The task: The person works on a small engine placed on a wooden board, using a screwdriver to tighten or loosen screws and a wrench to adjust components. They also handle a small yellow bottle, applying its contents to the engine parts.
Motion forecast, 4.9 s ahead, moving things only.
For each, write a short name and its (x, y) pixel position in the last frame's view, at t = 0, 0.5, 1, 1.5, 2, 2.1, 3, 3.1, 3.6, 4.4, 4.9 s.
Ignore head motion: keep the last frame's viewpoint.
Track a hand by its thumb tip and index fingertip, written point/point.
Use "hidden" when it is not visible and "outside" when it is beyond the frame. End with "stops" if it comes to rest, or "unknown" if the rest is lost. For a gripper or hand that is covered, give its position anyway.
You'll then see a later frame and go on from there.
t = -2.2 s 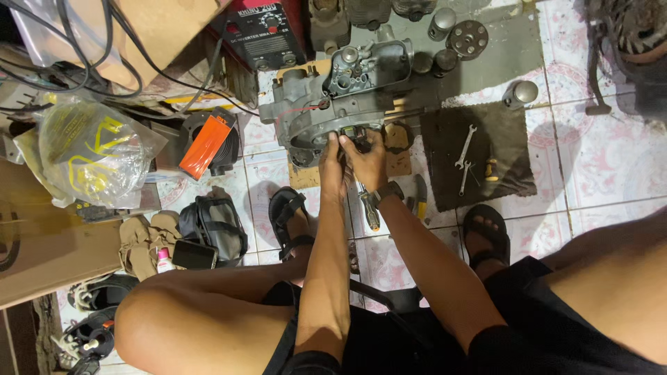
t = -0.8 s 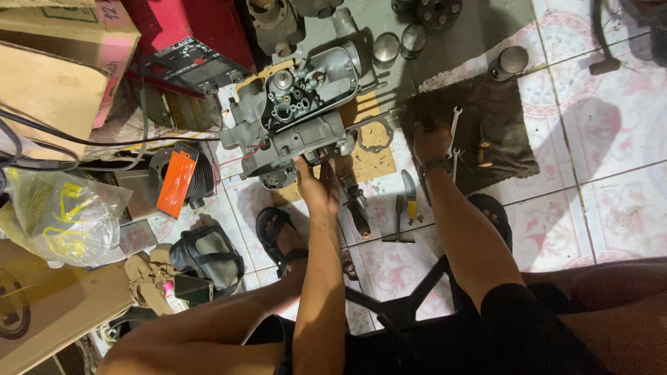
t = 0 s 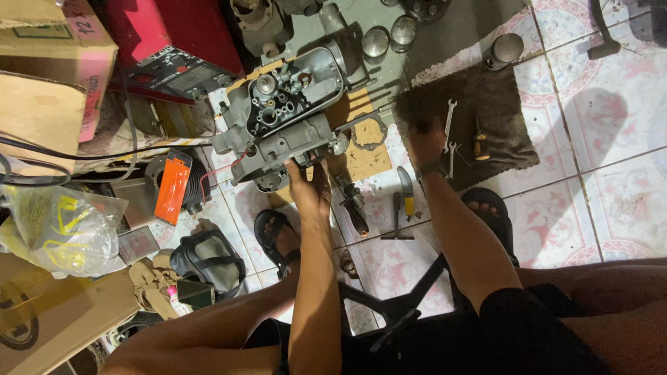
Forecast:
right hand: (416, 120)/(429, 115) (366, 151)/(373, 146) (316, 155)/(323, 148) (313, 148)/(324, 143) (311, 146)/(323, 141) (311, 145)/(323, 140) (310, 149)/(316, 149) (311, 147)/(319, 147) (312, 147)/(318, 150) stops

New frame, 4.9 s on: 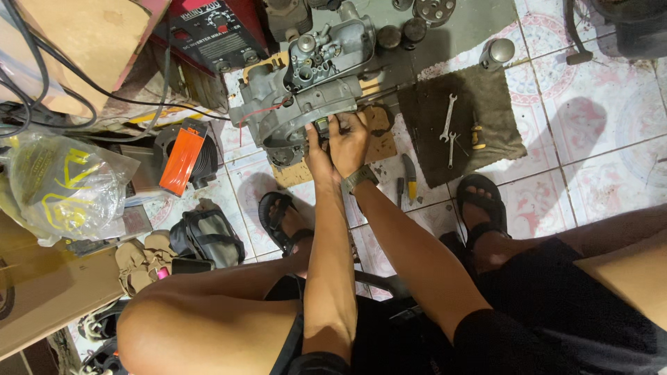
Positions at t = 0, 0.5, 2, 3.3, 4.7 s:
yellow and black screwdriver: (477, 133) (477, 133) (386, 185) (382, 187) (365, 179)
left hand: (309, 121)/(320, 130) (299, 129)/(315, 137) (364, 163)/(365, 156) (350, 175)/(351, 170) (353, 169)/(349, 171)
right hand: (333, 117)/(337, 118) (389, 120)/(394, 117) (370, 174)/(372, 167) (367, 188)/(370, 176) (364, 185)/(365, 179)

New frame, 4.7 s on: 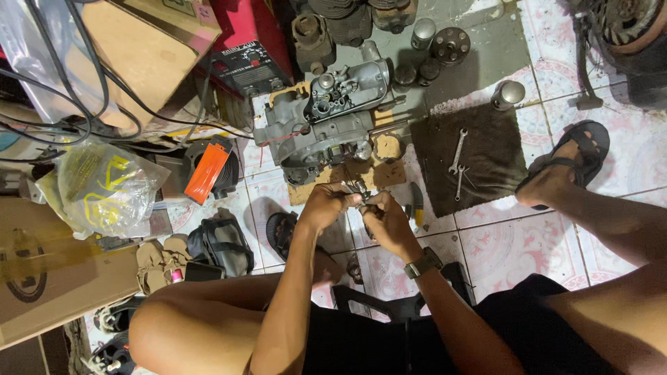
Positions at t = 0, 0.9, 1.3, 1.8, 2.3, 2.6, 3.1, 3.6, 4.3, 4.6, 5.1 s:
yellow and black screwdriver: (370, 206) (373, 197) (359, 178) (358, 174) (358, 172) (356, 172) (354, 175) stops
left hand: (360, 196)/(356, 198) (368, 187)/(372, 187) (353, 163)/(358, 165) (352, 158)/(355, 160) (351, 155)/(357, 159) (348, 160)/(355, 173) (348, 161)/(353, 173) (350, 163)/(354, 173) (352, 163)/(356, 174) (348, 164)/(353, 173) (344, 158)/(351, 169)
right hand: (369, 212)/(372, 206) (367, 198)/(371, 194) (355, 182)/(361, 175) (353, 178)/(357, 171) (355, 172)/(357, 168) (353, 170)/(357, 167) (353, 171)/(358, 168) (354, 173)/(358, 171) stops

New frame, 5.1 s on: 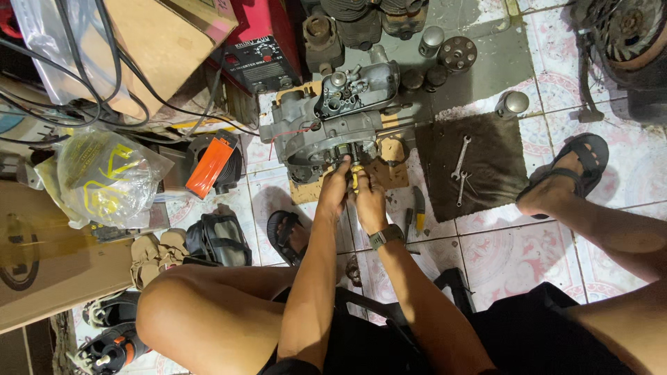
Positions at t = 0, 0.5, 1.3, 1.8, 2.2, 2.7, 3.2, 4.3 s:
left hand: (351, 157)/(357, 169) (343, 150)/(352, 167) (339, 156)/(343, 166) (316, 167)/(281, 168) (321, 154)/(283, 153) (320, 158)/(290, 160) (318, 155)/(283, 141) (327, 128)/(305, 135)

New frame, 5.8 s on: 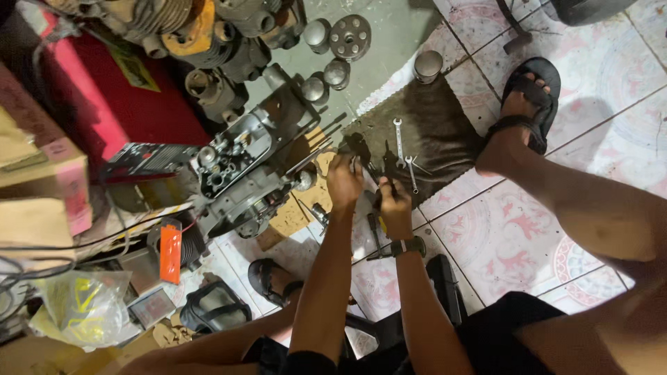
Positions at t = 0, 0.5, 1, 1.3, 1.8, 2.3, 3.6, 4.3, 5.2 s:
yellow and black screwdriver: (382, 214) (416, 185) (380, 203) (335, 227) (316, 234) (307, 243) (275, 227) (274, 227) (271, 232)
left hand: (358, 161)/(356, 157) (365, 135)/(365, 136) (353, 173)/(349, 172) (314, 206)/(316, 205) (291, 215)/(297, 211) (283, 222)/(290, 219) (264, 210)/(264, 206) (263, 210)/(262, 206) (254, 220)/(256, 214)
right hand: (377, 184)/(380, 180) (415, 169)/(414, 170) (379, 194)/(383, 187) (325, 227)/(327, 218) (314, 239)/(310, 229) (304, 246)/(297, 238) (275, 235)/(276, 220) (273, 233)/(275, 221) (268, 231)/(273, 225)

